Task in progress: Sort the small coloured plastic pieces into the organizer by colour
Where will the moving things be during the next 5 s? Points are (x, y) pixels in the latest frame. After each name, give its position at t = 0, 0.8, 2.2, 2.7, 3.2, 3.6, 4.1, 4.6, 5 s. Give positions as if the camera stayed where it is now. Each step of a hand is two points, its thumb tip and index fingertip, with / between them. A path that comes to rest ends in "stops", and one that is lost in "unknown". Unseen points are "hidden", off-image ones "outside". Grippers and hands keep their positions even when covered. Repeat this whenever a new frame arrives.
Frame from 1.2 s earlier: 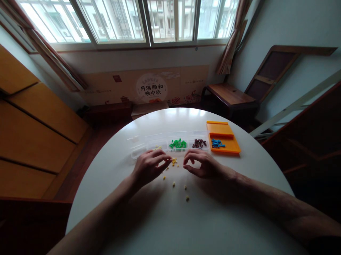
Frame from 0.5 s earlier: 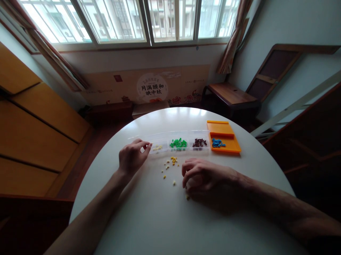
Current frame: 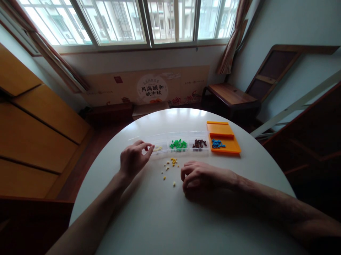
cream plastic piece: (186, 195) (180, 169) hidden hidden hidden hidden hidden hidden hidden
cream plastic piece: (174, 185) (174, 185) (175, 184) (157, 146) hidden hidden hidden hidden hidden
cream plastic piece: (166, 169) (166, 169) (166, 169) (166, 169) (168, 169) (168, 162) (159, 152) hidden hidden
cream plastic piece: (165, 166) (165, 166) (165, 166) (165, 166) (165, 166) (165, 166) (165, 166) (165, 165) (157, 148)
left hand: (152, 146)/(151, 148) (178, 170)/(179, 170) (175, 184)/(176, 186) (156, 147)/(155, 147) (168, 171)/(167, 169) (166, 162)/(166, 165) (158, 152)/(158, 153) (164, 164)/(165, 167) (156, 148)/(156, 149)
right hand: (186, 192)/(185, 194) (182, 170)/(182, 169) (183, 165)/(184, 167) (183, 166)/(183, 167) (183, 166)/(184, 167) (183, 166)/(184, 167) (183, 166)/(184, 168) (184, 166)/(184, 168) (185, 181)/(184, 178)

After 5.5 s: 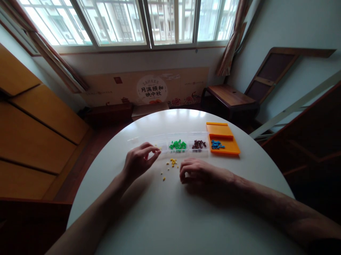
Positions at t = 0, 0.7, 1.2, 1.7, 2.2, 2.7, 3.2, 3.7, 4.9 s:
cream plastic piece: (183, 183) (180, 170) (155, 149) hidden hidden hidden hidden hidden hidden
cream plastic piece: (167, 163) (167, 163) (167, 163) (168, 162) (161, 150) hidden hidden hidden hidden
cream plastic piece: (161, 173) (161, 173) (161, 173) (161, 173) (161, 173) (161, 173) (161, 170) (160, 153) hidden
cream plastic piece: (168, 169) (168, 169) (168, 169) (168, 169) (168, 169) (168, 169) (168, 169) (168, 169) (157, 150)
left hand: (159, 152)/(159, 152) (179, 172)/(181, 172) (154, 148)/(153, 150) (167, 163)/(167, 163) (159, 151)/(159, 152) (161, 172)/(162, 169) (162, 170)/(161, 171) (159, 155)/(160, 154) (156, 151)/(158, 152)
right hand: (183, 183)/(184, 184) (182, 171)/(183, 170) (184, 168)/(183, 169) (184, 167)/(183, 168) (183, 168)/(182, 170) stops

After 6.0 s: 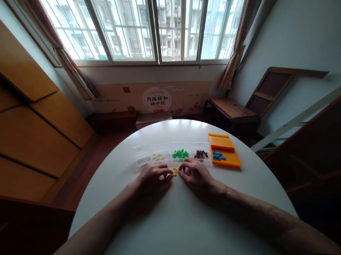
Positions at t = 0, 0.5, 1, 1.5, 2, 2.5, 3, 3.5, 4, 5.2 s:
yellow plastic piece: (167, 187) (167, 187) (167, 187) (167, 187) (168, 187) (158, 166) (145, 156) hidden hidden hidden
cream plastic piece: hidden (179, 171) (178, 171) (161, 156) hidden hidden hidden hidden hidden hidden
left hand: (171, 175)/(172, 177) (177, 175)/(176, 172) (176, 172)/(177, 171) (160, 157)/(161, 157) (168, 189)/(167, 183) (158, 167)/(157, 169) (145, 157)/(144, 159) (174, 173)/(172, 173) (177, 174)/(180, 173) (151, 156)/(150, 158)

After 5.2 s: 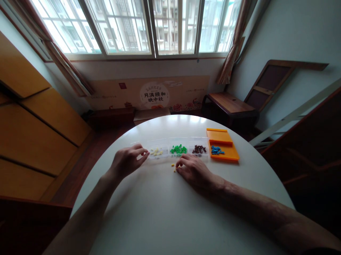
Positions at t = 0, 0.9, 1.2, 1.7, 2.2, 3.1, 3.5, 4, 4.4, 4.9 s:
yellow plastic piece: (176, 167) (176, 169) (160, 160) (142, 153) hidden hidden hidden hidden hidden hidden
yellow plastic piece: hidden hidden (175, 171) (174, 172) (175, 168) (176, 171) (146, 150) (142, 151) hidden hidden
left hand: (147, 152)/(146, 154) (173, 172)/(175, 171) (159, 160)/(159, 161) (141, 153)/(140, 155) (154, 158)/(152, 157) (173, 172)/(174, 172) (144, 150)/(144, 150) (142, 152)/(141, 153) (140, 152)/(139, 155) (169, 166)/(168, 166)

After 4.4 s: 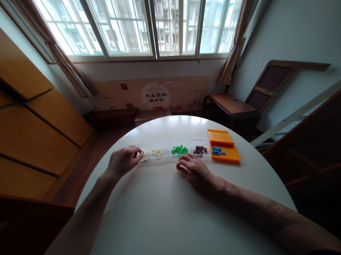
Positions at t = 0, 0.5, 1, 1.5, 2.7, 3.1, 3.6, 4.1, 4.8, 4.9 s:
yellow plastic piece: (177, 167) (178, 166) (176, 170) (158, 158) hidden hidden hidden hidden hidden hidden
yellow plastic piece: hidden hidden hidden hidden (178, 164) (177, 166) (165, 164) (145, 151) hidden hidden
left hand: (142, 152)/(140, 155) (170, 166)/(170, 166) (173, 170)/(175, 171) (157, 159)/(158, 160) (150, 153)/(146, 156) (175, 170)/(174, 168) (163, 165)/(163, 167) (143, 152)/(142, 153) (143, 153)/(141, 156) (151, 155)/(150, 156)

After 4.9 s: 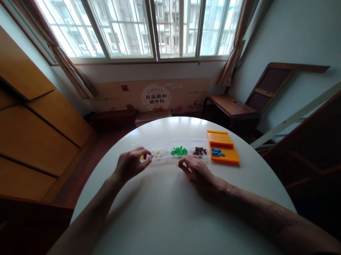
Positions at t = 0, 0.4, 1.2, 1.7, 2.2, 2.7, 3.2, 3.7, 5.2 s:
yellow plastic piece: (178, 166) (177, 170) (178, 169) (175, 166) (147, 154) hidden hidden hidden hidden
yellow plastic piece: hidden hidden hidden (180, 174) (179, 173) (178, 170) (178, 172) (171, 166) hidden
left hand: (151, 156)/(150, 156) (176, 172)/(176, 172) (177, 172)/(177, 171) (172, 169)/(175, 169) (146, 155)/(146, 156) (148, 156)/(148, 156) (178, 174)/(177, 173) (168, 167)/(171, 168) (178, 175)/(177, 173)
right hand: (181, 166)/(181, 168) (179, 169)/(179, 171) (179, 169)/(179, 172) (181, 170)/(176, 169) (180, 174)/(180, 176) (180, 169)/(179, 172) (179, 172)/(180, 169) (181, 169)/(178, 166) (178, 171)/(180, 172)

